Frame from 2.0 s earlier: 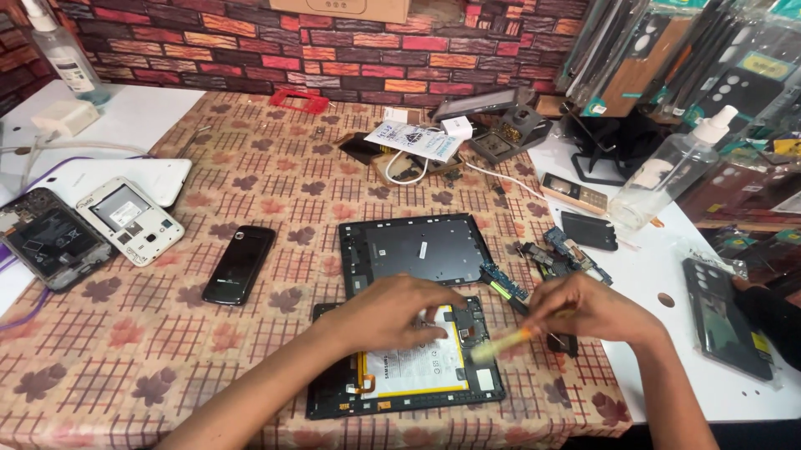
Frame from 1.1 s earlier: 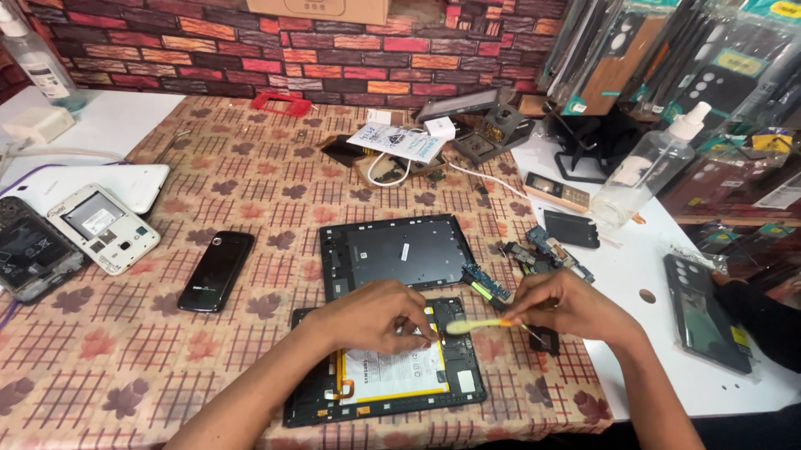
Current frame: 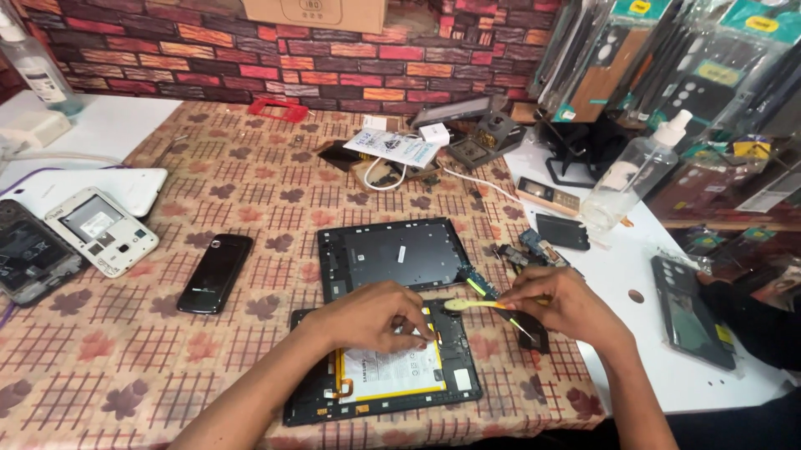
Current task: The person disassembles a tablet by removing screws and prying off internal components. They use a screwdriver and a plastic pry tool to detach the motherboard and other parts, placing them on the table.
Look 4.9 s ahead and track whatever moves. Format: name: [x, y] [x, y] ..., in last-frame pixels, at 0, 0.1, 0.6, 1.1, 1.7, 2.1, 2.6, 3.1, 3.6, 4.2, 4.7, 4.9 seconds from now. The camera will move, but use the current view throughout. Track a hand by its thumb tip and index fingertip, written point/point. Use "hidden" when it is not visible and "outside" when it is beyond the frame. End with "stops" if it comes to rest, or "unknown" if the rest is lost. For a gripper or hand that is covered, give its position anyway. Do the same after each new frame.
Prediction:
yellow-orange toothbrush: [501, 304] [496, 297] [520, 331] [512, 316] [495, 361] [491, 322] [502, 312] [489, 304] [538, 248] [569, 225] [509, 250] [507, 269]
left hand: [420, 348]/[427, 341] [420, 349]/[427, 341] [423, 348]/[431, 341] [425, 350]/[429, 342] [420, 349]/[429, 340] [419, 351]/[428, 343] [420, 353]/[430, 343] [420, 353]/[432, 342] [419, 351]/[431, 340] [429, 351]/[444, 333] [430, 348]/[454, 335] [431, 349]/[453, 336]
right hand: [510, 305]/[497, 297] [512, 306]/[497, 295] [522, 327]/[511, 322] [530, 324]/[519, 318] [503, 360]/[495, 353] [501, 323]/[496, 318] [511, 314]/[505, 306] [497, 310]/[492, 304] [554, 274]/[525, 252] [584, 259]/[563, 225] [519, 271]/[508, 255] [549, 244]/[547, 223]

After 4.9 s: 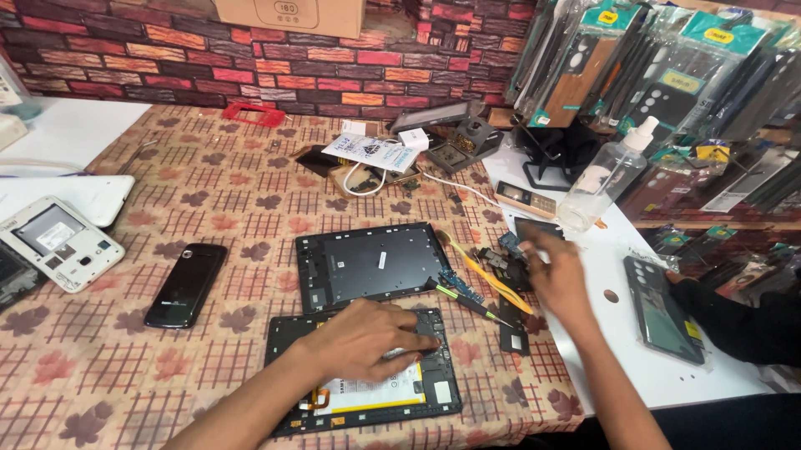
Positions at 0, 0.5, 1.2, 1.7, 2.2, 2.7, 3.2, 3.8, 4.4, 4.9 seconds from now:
yellow-orange toothbrush: [486, 274] [486, 274] [486, 274] [486, 274] [481, 275] [505, 236] [582, 210] [508, 263] [471, 357] [465, 390]
blue tablet motherboard: [513, 246] [527, 251] [547, 267] [521, 303] [496, 300] [514, 283] hidden [341, 402] [382, 371] [381, 366]
left hand: [409, 358]/[431, 344] [412, 359]/[433, 343] [419, 347]/[417, 335] [349, 303]/[356, 275] [279, 329]/[285, 306] [328, 280]/[323, 272] [362, 297]/[368, 282] [371, 365]/[416, 308] [406, 414]/[441, 304] [399, 418]/[440, 302]
right hand: [525, 250]/[523, 230] [522, 266]/[533, 234] [535, 254]/[529, 232] [507, 275]/[497, 275] [485, 294]/[489, 274] [512, 262]/[520, 244] [552, 251]/[581, 233] [475, 278]/[477, 261] [503, 374]/[487, 341] [502, 409]/[472, 378]

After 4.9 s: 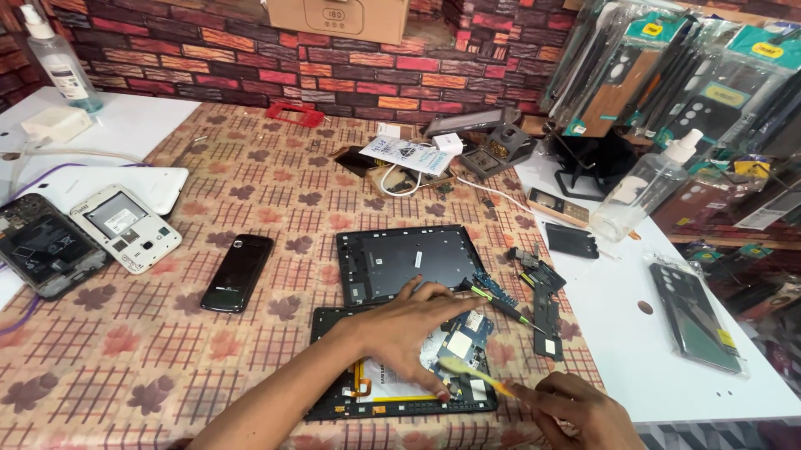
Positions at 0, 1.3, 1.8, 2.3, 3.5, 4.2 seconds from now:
yellow-orange toothbrush: [501, 387] [492, 379] [484, 379] [483, 341] [466, 356] [464, 407]
blue tablet motherboard: [462, 342] [424, 344] [425, 342] [423, 345] [418, 345] [430, 347]
left hand: [437, 409]/[477, 301] [386, 401]/[438, 314] [388, 401]/[439, 313] [390, 396]/[442, 277] [381, 399]/[442, 283] [403, 379]/[439, 314]
right hand: [535, 409]/[507, 377] [524, 401]/[502, 375] [519, 394]/[501, 370] [509, 369]/[492, 346] [496, 389]/[477, 366] [490, 431]/[477, 411]

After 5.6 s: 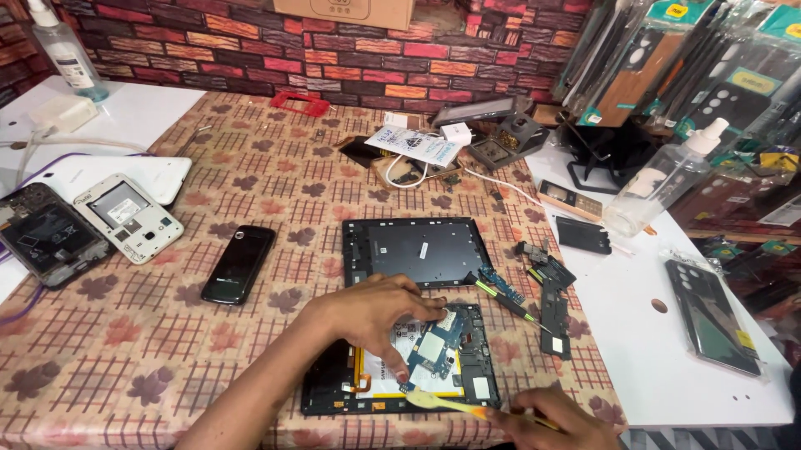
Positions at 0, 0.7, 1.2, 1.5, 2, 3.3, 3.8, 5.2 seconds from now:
yellow-orange toothbrush: [478, 411] [470, 371] [477, 381] [501, 390] [503, 384] [485, 337] [502, 339] [546, 361]
blue tablet motherboard: [433, 346] [434, 344] [431, 346] [430, 348] [433, 346] [430, 349] [431, 347] [423, 327]
left hand: [393, 385]/[438, 317] [388, 400]/[434, 317] [390, 398]/[432, 320] [390, 397]/[431, 318] [397, 396]/[439, 308] [393, 399]/[448, 283] [392, 396]/[448, 281] [405, 355]/[421, 343]
right hand: [509, 433]/[496, 416] [498, 397]/[481, 384] [516, 408]/[494, 386] [535, 410]/[523, 399] [537, 404]/[520, 382] [516, 372]/[491, 341] [537, 373]/[514, 345] [568, 387]/[560, 365]

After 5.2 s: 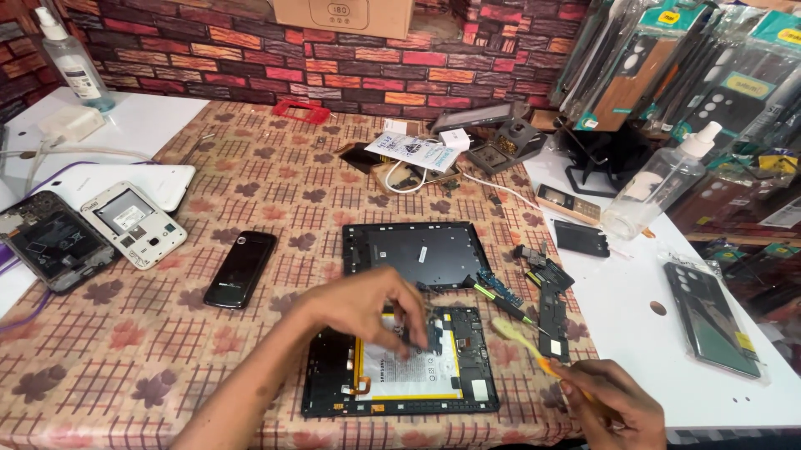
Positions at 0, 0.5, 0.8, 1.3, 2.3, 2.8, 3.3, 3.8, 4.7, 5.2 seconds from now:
yellow-orange toothbrush: [546, 364] [483, 378] [476, 383] [476, 378] [481, 369] [484, 371] [482, 373] [465, 378] stops
blue tablet motherboard: [422, 329] [424, 338] [422, 344] stops
left hand: [406, 357]/[421, 345] [400, 381]/[441, 291] [393, 386]/[435, 304] [393, 387]/[438, 312] [398, 424]/[406, 377] [414, 428]/[402, 403] [465, 426]/[425, 431] [378, 395]/[431, 312] [381, 320]/[419, 302] [395, 303]/[419, 298]
right hand: [569, 390]/[560, 368] [525, 399]/[498, 375] [515, 395]/[490, 375] [511, 397]/[487, 377] [516, 395]/[493, 368] [521, 398]/[498, 371] [521, 399]/[499, 377] [499, 403]/[481, 386] [498, 403]/[481, 383] [501, 408]/[484, 391]

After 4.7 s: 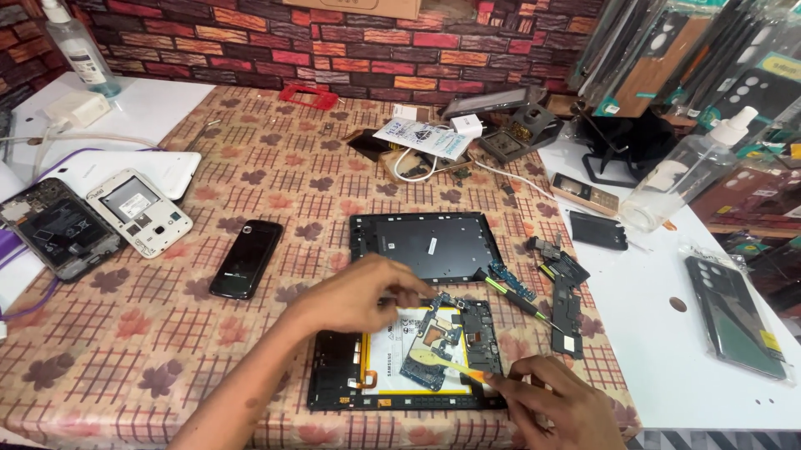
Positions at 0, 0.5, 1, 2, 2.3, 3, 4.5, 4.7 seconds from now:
yellow-orange toothbrush: [476, 374] [477, 377] [480, 389] [473, 380] [487, 384] [477, 383] [481, 320] [474, 345]
left hand: [391, 313]/[430, 294] [405, 295]/[429, 290] [428, 367]/[447, 292] [411, 395]/[440, 296] [412, 394]/[442, 298] [410, 384]/[443, 301] [416, 400]/[446, 269] [416, 399]/[447, 269]
right hand: [511, 398]/[493, 377] [513, 403]/[497, 385] [516, 409]/[497, 391] [515, 401]/[494, 380] [521, 402]/[500, 380] [512, 407]/[493, 386] [508, 341]/[494, 323] [506, 352]/[487, 336]

